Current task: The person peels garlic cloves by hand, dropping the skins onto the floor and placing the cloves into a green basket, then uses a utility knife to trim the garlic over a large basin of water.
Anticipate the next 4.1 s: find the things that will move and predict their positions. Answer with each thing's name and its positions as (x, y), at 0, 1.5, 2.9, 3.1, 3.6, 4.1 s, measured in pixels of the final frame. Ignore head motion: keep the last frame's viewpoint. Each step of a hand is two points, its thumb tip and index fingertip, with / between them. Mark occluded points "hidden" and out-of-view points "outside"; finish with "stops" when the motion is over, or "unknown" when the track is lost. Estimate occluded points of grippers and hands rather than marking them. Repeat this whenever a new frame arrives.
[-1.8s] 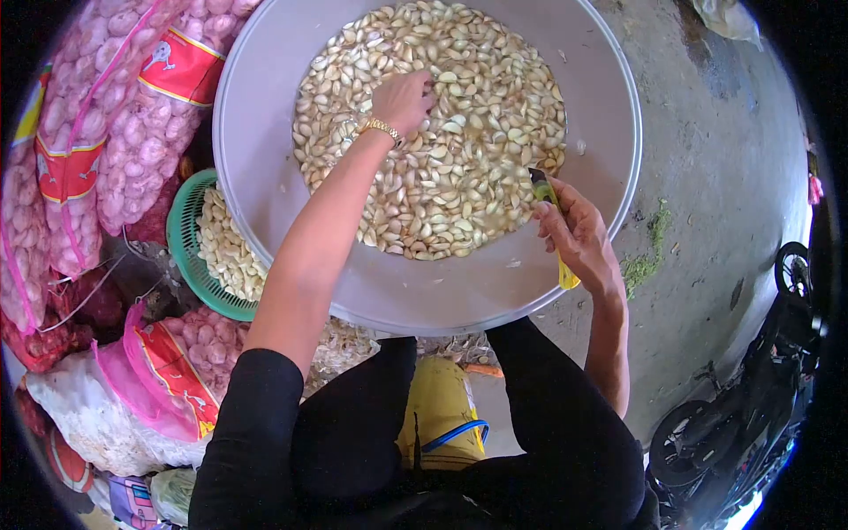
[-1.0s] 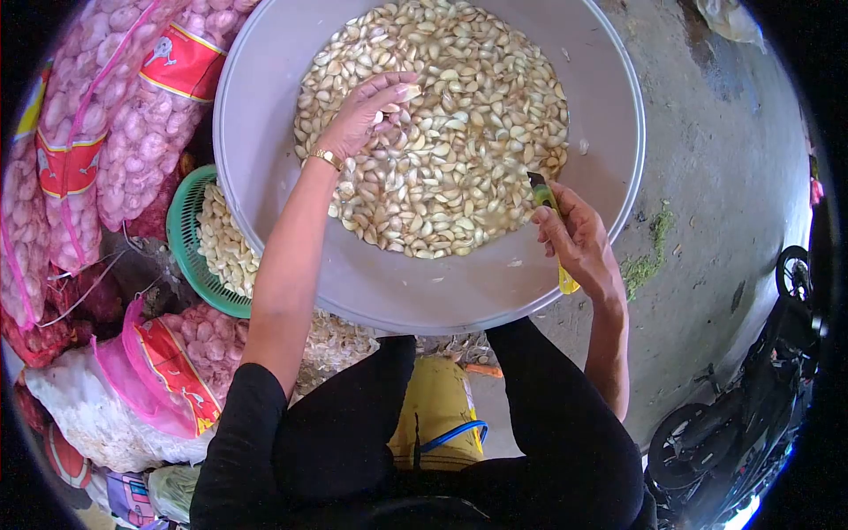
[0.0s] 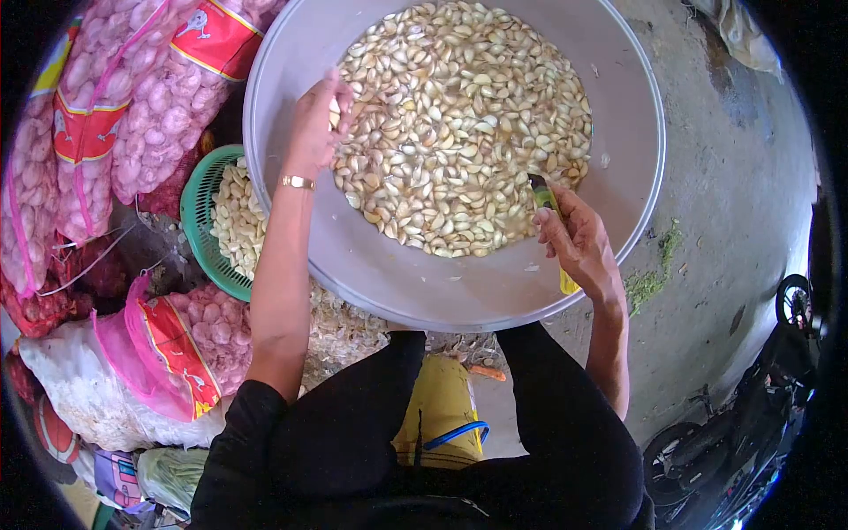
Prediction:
handful of garlic cloves: (334, 115) (414, 154) (417, 147) (404, 147) (327, 112) (345, 113)
left hand: (327, 70)/(338, 96) (423, 144)/(432, 150) (424, 127)/(438, 142) (416, 122)/(427, 136) (320, 70)/(330, 83) (357, 109)/(353, 108)

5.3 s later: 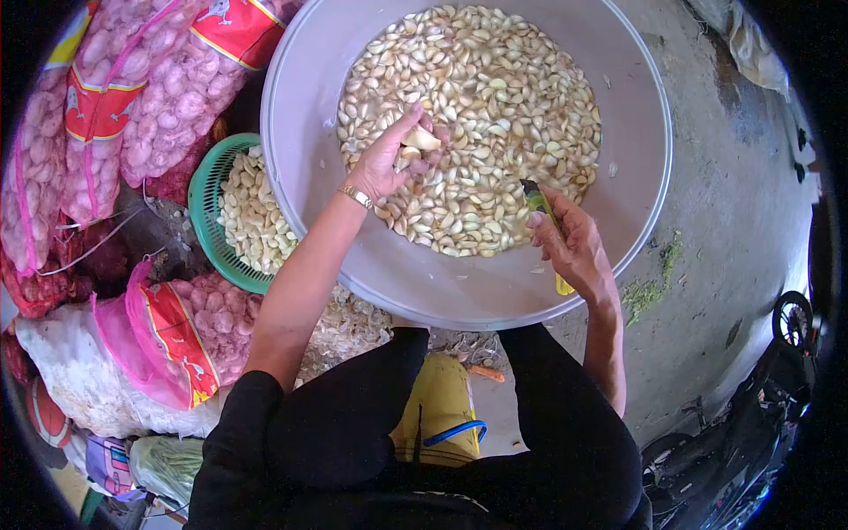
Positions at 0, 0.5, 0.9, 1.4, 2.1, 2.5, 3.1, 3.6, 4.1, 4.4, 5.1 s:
yellow utility knife: (543, 220) (549, 223) (548, 225) (545, 223) (468, 188) (467, 260) outside (168, 525) (170, 527) (161, 511) (163, 464)
handful of garlic cloves: (415, 144) (351, 112) (350, 110) (354, 127) (316, 224) (170, 357) (116, 478) (164, 500) (164, 511) (171, 494) (170, 465)
left hand: (416, 109)/(427, 126) (372, 101)/(363, 105) (362, 107)/(350, 110) (373, 115)/(367, 114) (342, 208)/(368, 164) (125, 337)/(149, 329) (88, 477)/(99, 471) (153, 509)/(144, 490) (156, 519)/(144, 499) (160, 500)/(154, 483) (160, 469)/(159, 453)
right hand: (534, 216)/(534, 193) (539, 218)/(538, 199) (537, 223)/(537, 204) (531, 220)/(531, 201) (398, 182)/(424, 168) (338, 247)/(430, 147) outside (150, 509)/(149, 498) (148, 521)/(153, 504) (155, 510)/(155, 493) (157, 469)/(167, 452)

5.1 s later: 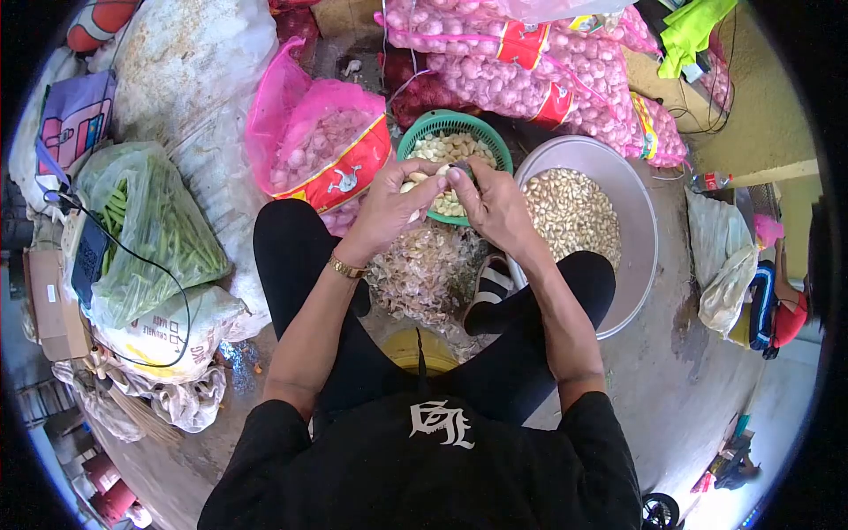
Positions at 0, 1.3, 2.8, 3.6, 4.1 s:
yellow utility knife: (474, 183) (456, 198) (476, 185) (455, 189) (456, 183)
handful of garlic cloves: (421, 188) (389, 199) (382, 196) (384, 213) (382, 199)
left hand: (442, 179)/(448, 174) (387, 166)/(406, 164) (386, 165)/(410, 165) (398, 186)/(413, 187) (387, 169)/(399, 182)
right hand: (450, 176)/(464, 184) (422, 192)/(426, 179) (444, 181)/(449, 187) (417, 180)/(419, 170) (424, 189)/(430, 182)

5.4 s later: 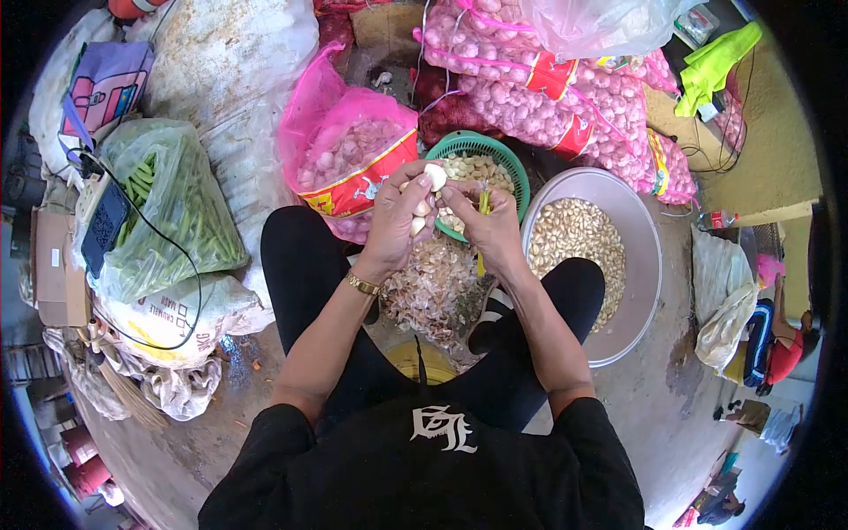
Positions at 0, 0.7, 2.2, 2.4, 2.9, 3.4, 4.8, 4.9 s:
yellow utility knife: (484, 212) (481, 200) (483, 225) (477, 225) (490, 201) (496, 200) stops
handful of garlic cloves: (423, 204) (423, 202) (394, 196) (394, 198) (412, 218) hidden (430, 222) (430, 224)
left hand: (426, 177)/(438, 168) (424, 171)/(443, 166) (389, 158)/(426, 160) (390, 161)/(429, 164) (422, 182)/(439, 202) unknown
right hand: (447, 192)/(440, 188) (447, 187)/(446, 190) (466, 230)/(474, 229) (450, 236)/(456, 229) (452, 196)/(452, 184) (454, 189)/(457, 181) (461, 189)/(459, 181) (461, 186)/(460, 179)

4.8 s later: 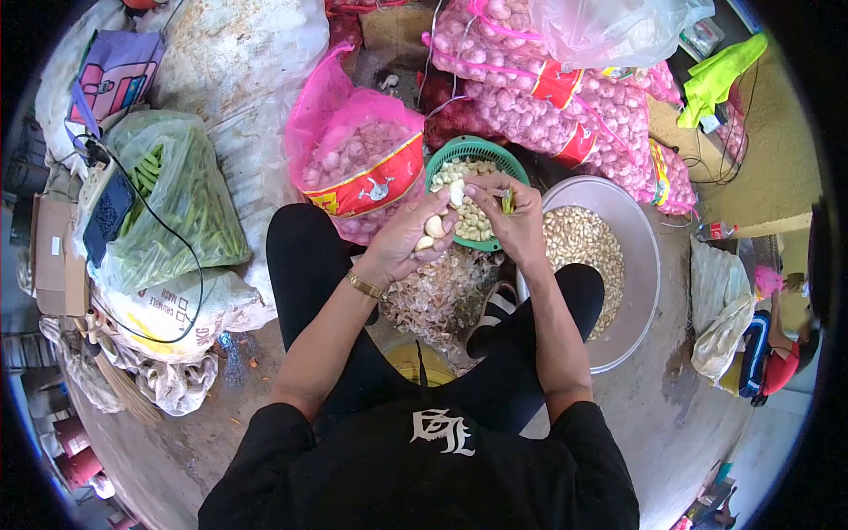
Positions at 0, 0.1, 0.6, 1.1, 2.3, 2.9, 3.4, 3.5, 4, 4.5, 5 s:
yellow utility knife: (509, 204) (508, 203) (485, 211) (501, 205) (554, 204) (477, 247) (456, 234) (453, 229) (475, 231) (482, 226) (503, 227)
handful of garlic cloves: (436, 224) (436, 226) (430, 218) (435, 223) (470, 190) (407, 195) (399, 199) (407, 202) (412, 206) (432, 209) (438, 207)
left hand: (441, 190)/(455, 202) (442, 190)/(452, 205) (435, 183)/(443, 202) (444, 189)/(445, 213) (478, 158)/(487, 159) (400, 157)/(424, 161) (387, 163)/(406, 164) (396, 167)/(416, 168) (400, 170)/(421, 174) (430, 192)/(444, 200) (451, 218)/(453, 210)
right hand: (468, 192)/(465, 184) (468, 189)/(466, 183) (458, 198)/(461, 187) (465, 183)/(464, 184) (525, 188)/(529, 185) (463, 259)/(450, 241) (415, 243)/(419, 224) (414, 232)/(421, 215) (436, 208)/(438, 204) (447, 202)/(448, 204) (498, 192)/(482, 202)

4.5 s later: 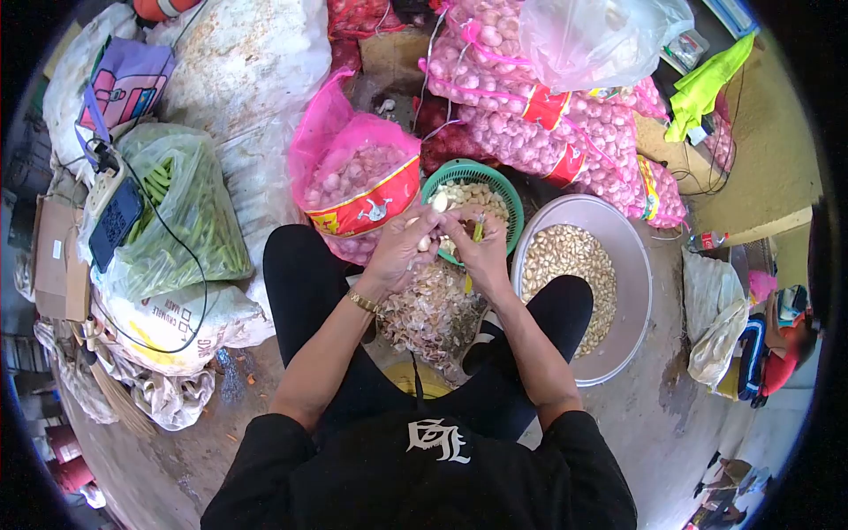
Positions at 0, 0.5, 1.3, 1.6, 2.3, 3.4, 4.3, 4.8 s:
yellow utility knife: (476, 241) (495, 242) (506, 271) (504, 270) (500, 268) stops
handful of garlic cloves: (429, 227) (434, 224) (450, 235) (448, 232) (449, 240) (451, 255) (455, 249) (452, 238)
left hand: (428, 211)/(441, 218) (447, 234)/(449, 227) (455, 243)/(457, 234) (461, 237)/(459, 229) (472, 241)/(477, 225) (461, 228)/(465, 231) (467, 231)/(476, 226) (473, 244)/(475, 223)
right hand: (443, 219)/(444, 221) (489, 209)/(476, 219) (471, 227)/(466, 246) (473, 228)/(475, 237) (472, 229)/(466, 247) (475, 231)/(469, 246) (482, 236)/(479, 247) (478, 228)/(474, 237)

